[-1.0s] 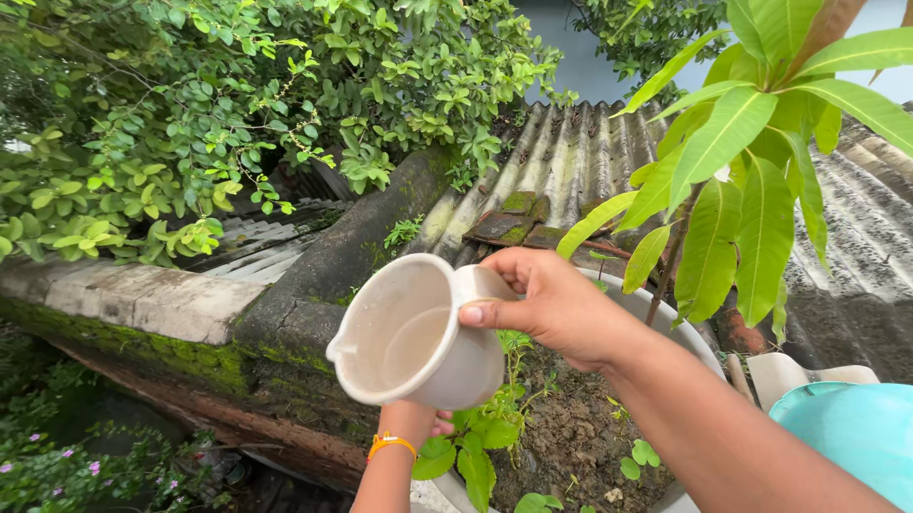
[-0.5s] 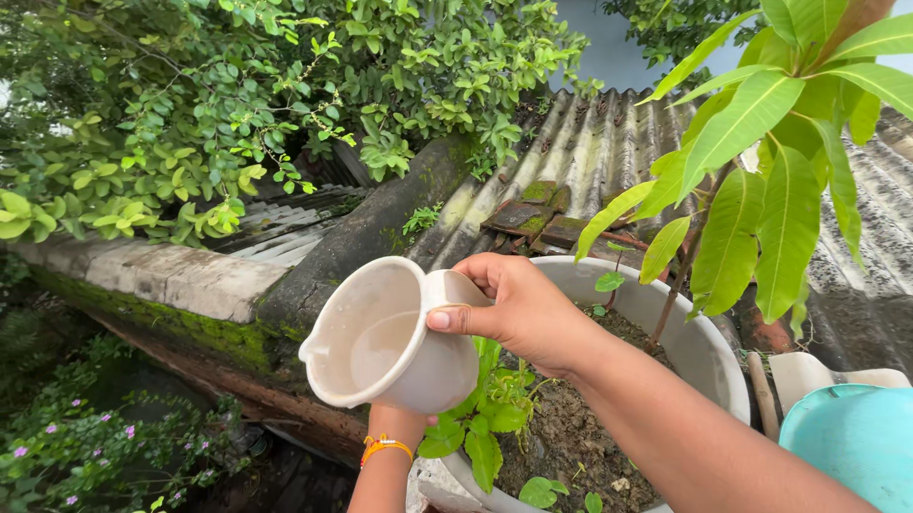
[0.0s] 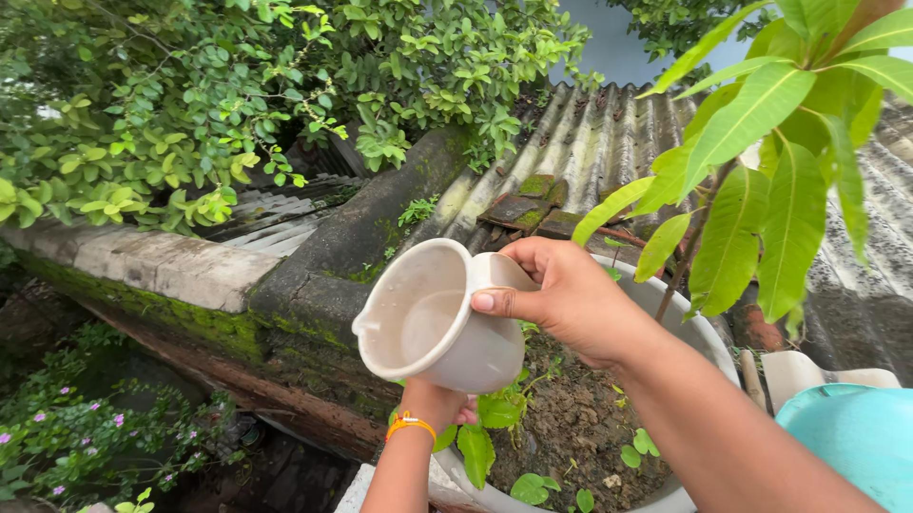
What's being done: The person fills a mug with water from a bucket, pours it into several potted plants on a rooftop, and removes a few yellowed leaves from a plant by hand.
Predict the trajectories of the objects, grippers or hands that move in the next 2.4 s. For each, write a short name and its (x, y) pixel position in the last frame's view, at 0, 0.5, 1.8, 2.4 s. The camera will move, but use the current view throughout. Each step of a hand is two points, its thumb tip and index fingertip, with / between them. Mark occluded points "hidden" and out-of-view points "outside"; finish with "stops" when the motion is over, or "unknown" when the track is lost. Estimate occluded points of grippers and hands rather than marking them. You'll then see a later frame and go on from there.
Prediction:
white plastic mug: (441, 318) (488, 292) (488, 211) (516, 216)
left hand: (463, 376)/(466, 354) (487, 365)/(492, 354) (512, 287)/(505, 276) (509, 285)/(508, 281)
right hand: (476, 304)/(481, 280) (521, 288)/(527, 266) (522, 198)/(528, 185) (551, 207)/(556, 191)

